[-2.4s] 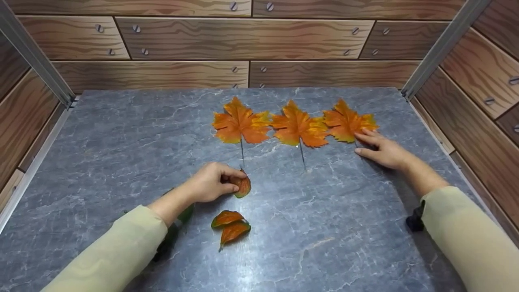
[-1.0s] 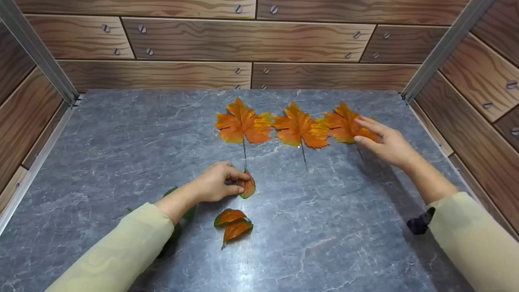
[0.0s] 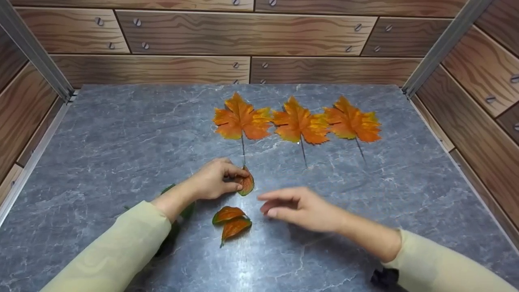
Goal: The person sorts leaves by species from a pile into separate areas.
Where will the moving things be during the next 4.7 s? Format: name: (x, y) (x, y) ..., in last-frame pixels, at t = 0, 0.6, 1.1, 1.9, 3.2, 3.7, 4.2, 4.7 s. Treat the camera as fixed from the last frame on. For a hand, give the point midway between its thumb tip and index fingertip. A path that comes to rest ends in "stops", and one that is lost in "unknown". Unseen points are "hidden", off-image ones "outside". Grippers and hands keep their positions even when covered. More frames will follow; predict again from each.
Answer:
small orange leaf with green edge: (235, 229) (233, 229) (234, 236) (258, 229) (272, 192) (272, 189) (276, 186) (276, 187)
right hand: (272, 208) (255, 231) (255, 234) (272, 225) (282, 199) (285, 187) (286, 176) (281, 171)

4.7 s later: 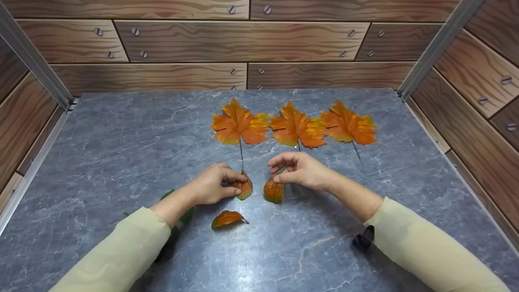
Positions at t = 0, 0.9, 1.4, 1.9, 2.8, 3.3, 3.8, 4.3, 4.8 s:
small orange leaf with green edge: (274, 191) (273, 182) (269, 183) stops

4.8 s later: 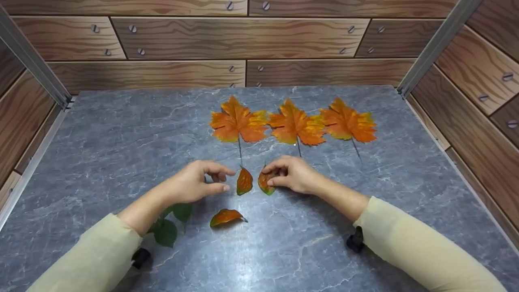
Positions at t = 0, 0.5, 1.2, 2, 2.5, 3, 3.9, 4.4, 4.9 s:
small orange leaf with green edge: (226, 217) (227, 218) (227, 217) (218, 191) (219, 179) stops
left hand: (242, 185) (241, 211) (240, 219) (233, 192) (233, 179) (236, 182) (225, 170) (186, 183) (170, 195)

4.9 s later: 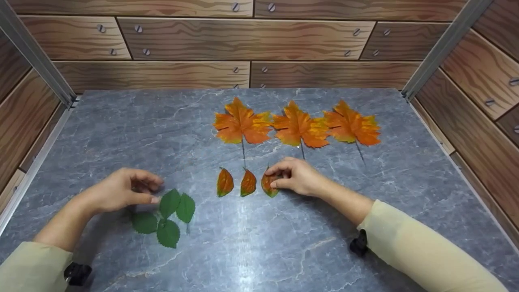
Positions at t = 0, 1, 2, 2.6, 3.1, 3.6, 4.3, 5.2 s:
green oval leaf: (145, 222) (146, 218) (152, 151) (137, 156) stops
left hand: (173, 196) (158, 218) (163, 156) (151, 160) stops
right hand: (276, 183) (276, 183) (276, 183) (275, 183) (276, 183) (276, 183) (277, 181) (262, 175)

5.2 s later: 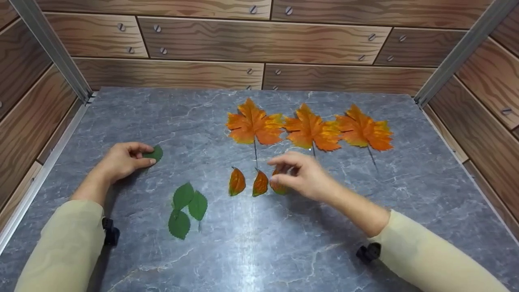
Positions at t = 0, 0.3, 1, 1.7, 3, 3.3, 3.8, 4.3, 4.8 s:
green oval leaf: (198, 206) (198, 206) (197, 205) (200, 195) (198, 154) (199, 156) (182, 158) stops
right hand: (275, 176) (232, 202) (201, 204) (204, 197) (208, 153) (210, 154) (193, 156) (191, 157) (189, 159)

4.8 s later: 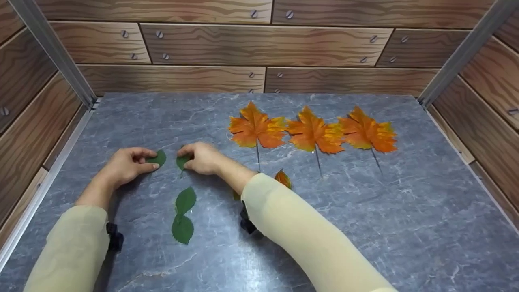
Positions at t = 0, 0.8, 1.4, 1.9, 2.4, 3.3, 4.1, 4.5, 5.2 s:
green oval leaf: (186, 200) (186, 200) (186, 200) (184, 201) (186, 199) (189, 198) (186, 195) (191, 164) (199, 152)
right hand: (192, 163) (196, 160) (188, 180) (193, 205) (194, 197) (197, 197) (196, 188) (203, 159) (214, 154)

